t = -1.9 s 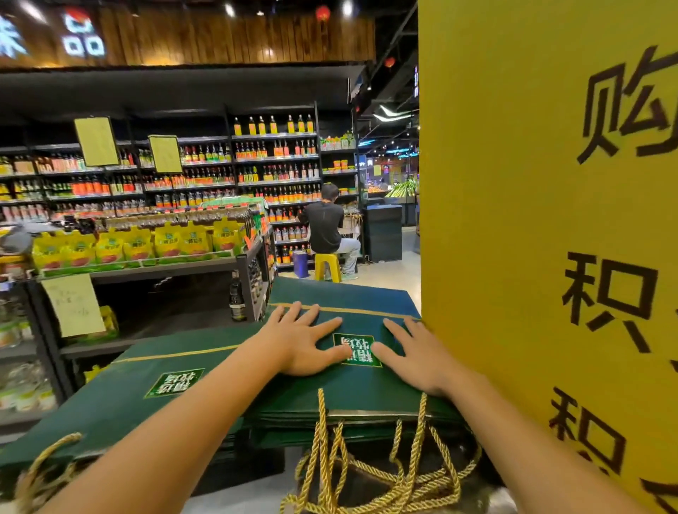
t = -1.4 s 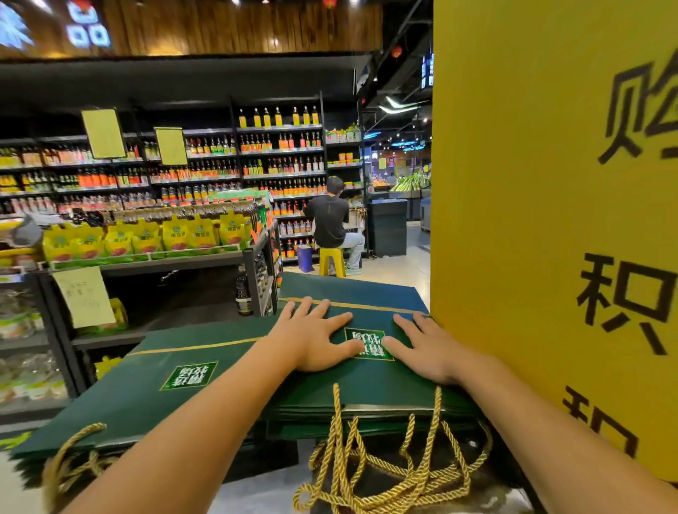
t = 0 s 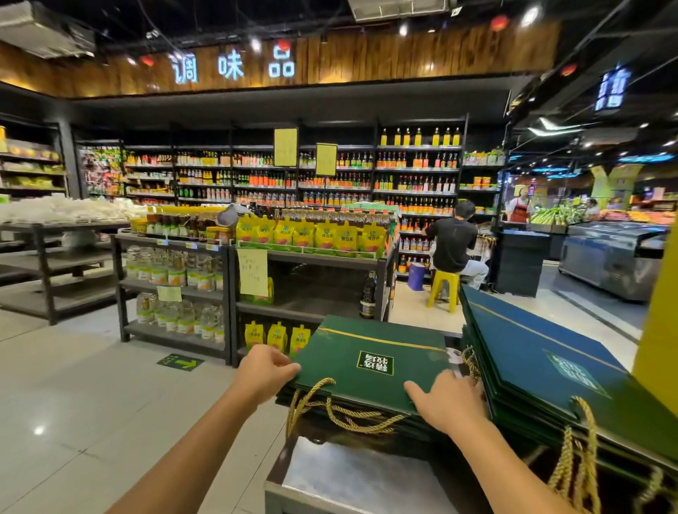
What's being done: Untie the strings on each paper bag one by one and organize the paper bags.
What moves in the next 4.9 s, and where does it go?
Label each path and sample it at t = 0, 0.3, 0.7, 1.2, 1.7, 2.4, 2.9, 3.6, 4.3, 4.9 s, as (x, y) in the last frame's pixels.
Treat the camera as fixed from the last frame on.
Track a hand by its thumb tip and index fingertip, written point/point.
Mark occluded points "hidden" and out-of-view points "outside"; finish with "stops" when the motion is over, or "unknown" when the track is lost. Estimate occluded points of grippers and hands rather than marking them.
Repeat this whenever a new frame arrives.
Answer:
green paper bag with gold rope handles: (373, 360) (370, 367) (371, 398) (372, 408) (380, 417) (394, 429) (388, 425) stops
left hand: (299, 369)/(294, 368) (284, 369)/(283, 366) (264, 413)/(272, 405) (323, 488)/(330, 495) outside (401, 411)/(403, 414) (421, 498)/(420, 464) (426, 505)/(422, 483) (423, 495)/(414, 486) (419, 482)/(417, 475)
right hand: (407, 378)/(443, 386) (430, 389)/(446, 373) (457, 433)/(455, 407) (461, 451)/(459, 436) (460, 462)/(452, 461) (470, 474)/(453, 506) (473, 468)/(457, 469) (436, 481)/(429, 478) (440, 479)/(423, 479) (430, 474)/(425, 470)

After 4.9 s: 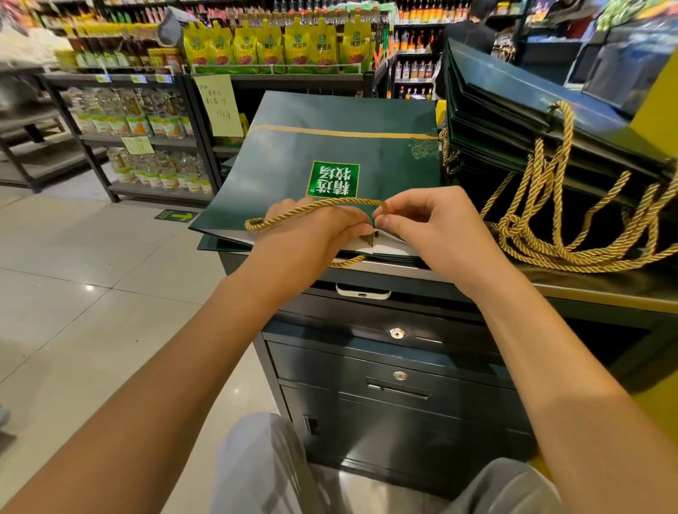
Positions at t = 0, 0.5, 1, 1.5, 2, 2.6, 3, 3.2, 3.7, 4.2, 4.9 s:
green paper bag with gold rope handles: (331, 175) (331, 173) (333, 168) (337, 168) (338, 167) (327, 167) (325, 168) (321, 163) outside (284, 31) (289, 188)
left hand: (361, 217)/(366, 222) (371, 214)/(362, 205) (375, 225)/(368, 225) (381, 216)/(368, 220) (357, 263)/(352, 261) (217, 172)/(204, 185) (239, 201)/(237, 197) (232, 190)/(237, 182) (216, 117)/(252, 135) (215, 156)/(208, 121) (195, 200)/(211, 188)
right hand: (378, 217)/(373, 216) (390, 226)/(374, 218) (393, 214)/(376, 210) (393, 212)/(375, 210) (394, 217)/(380, 206) (381, 232)/(379, 216) (327, 238)/(350, 191) (313, 217)/(322, 155) (385, 50)/outside (333, 89)/(357, 127) (384, 199)/(370, 175)

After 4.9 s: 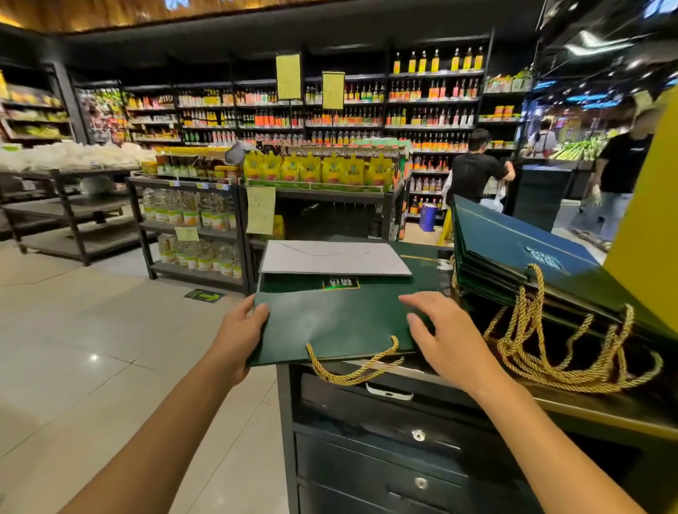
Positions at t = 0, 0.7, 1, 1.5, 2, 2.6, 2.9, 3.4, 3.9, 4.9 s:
green paper bag with gold rope handles: (337, 300) (347, 300) (350, 299) (359, 297) (350, 299) (348, 300) (349, 298) (347, 298) (354, 284) (335, 243)
left hand: (265, 304)/(277, 295) (399, 328)/(389, 329) (395, 339)/(398, 341) (358, 275)/(364, 283) (310, 321)/(332, 320) (310, 318)/(317, 322) (297, 293)/(310, 294) (268, 321)/(276, 324) (270, 277)/(286, 278) (253, 276)/(259, 256)
right hand: (410, 316)/(399, 296) (409, 325)/(397, 302) (408, 325)/(398, 304) (412, 321)/(398, 303) (412, 321)/(397, 304) (411, 322)/(397, 304) (411, 322)/(397, 304) (408, 320)/(399, 303) (363, 308)/(338, 261) (378, 312)/(371, 322)

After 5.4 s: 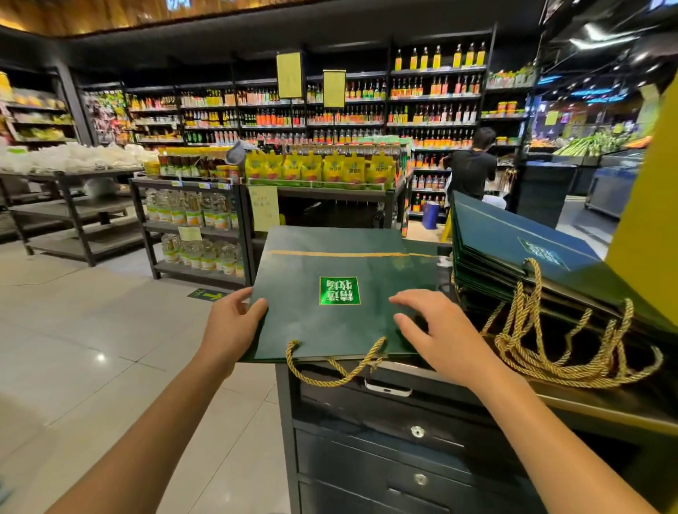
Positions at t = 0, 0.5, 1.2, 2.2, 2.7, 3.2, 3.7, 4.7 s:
green paper bag with gold rope handles: (339, 291) (338, 296) (341, 292) (342, 297) (341, 297) (345, 297) (332, 281) (475, 193)
left hand: (265, 297)/(260, 286) (354, 321)/(353, 317) (372, 307)/(374, 316) (294, 325)/(304, 328) (259, 309)/(282, 310) (291, 317)/(276, 293) (270, 314)/(253, 284) (386, 192)/(386, 183)
right hand: (396, 314)/(387, 299) (398, 324)/(387, 302) (400, 322)/(387, 305) (399, 325)/(387, 306) (399, 325)/(388, 305) (397, 327)/(418, 286) (397, 309)/(413, 265) (563, 207)/(580, 208)

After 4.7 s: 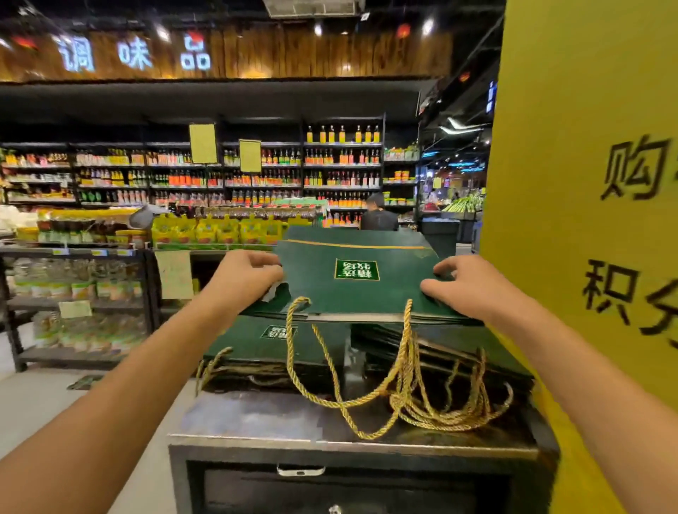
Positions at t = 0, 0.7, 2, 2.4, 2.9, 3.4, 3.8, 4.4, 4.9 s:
green paper bag with gold rope handles: (357, 271) (416, 305) (416, 311) stops
green paper bag with gold rope handles: (273, 339) (273, 339) (273, 339) (273, 339) (273, 339) (274, 333) (271, 335) (257, 366) (259, 367)
left hand: (282, 273)/(284, 263) (359, 294)/(365, 291) (404, 319)/(398, 299) (365, 279)/(363, 283) (222, 324)/(224, 323) (211, 344)/(205, 351) (197, 351)/(188, 341) (162, 411)/(151, 385) (233, 453)/(231, 454)
right hand: (421, 281)/(435, 279) (478, 322)/(472, 321) (426, 321)/(438, 307) (421, 297)/(426, 301) (270, 298)/(284, 307) (293, 343)/(330, 340) (300, 344)/(336, 326) (313, 398)/(321, 377) (316, 402)/(323, 382)

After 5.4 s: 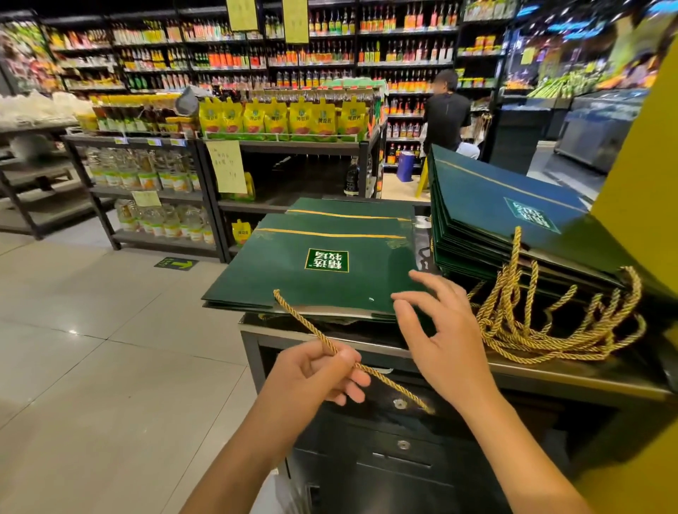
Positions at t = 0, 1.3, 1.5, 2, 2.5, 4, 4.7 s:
left hand: (350, 353)/(359, 357) (350, 310)/(345, 282) (356, 323)/(347, 292) (351, 327)/(347, 306) (352, 316)/(345, 307) (375, 308)/(370, 302) (359, 314)/(349, 318)
right hand: (398, 302)/(390, 296) (372, 287)/(368, 291) (382, 297)/(371, 290) (381, 303)/(374, 295) (372, 300)/(373, 295) (385, 296)/(370, 290) (380, 305)/(374, 297)

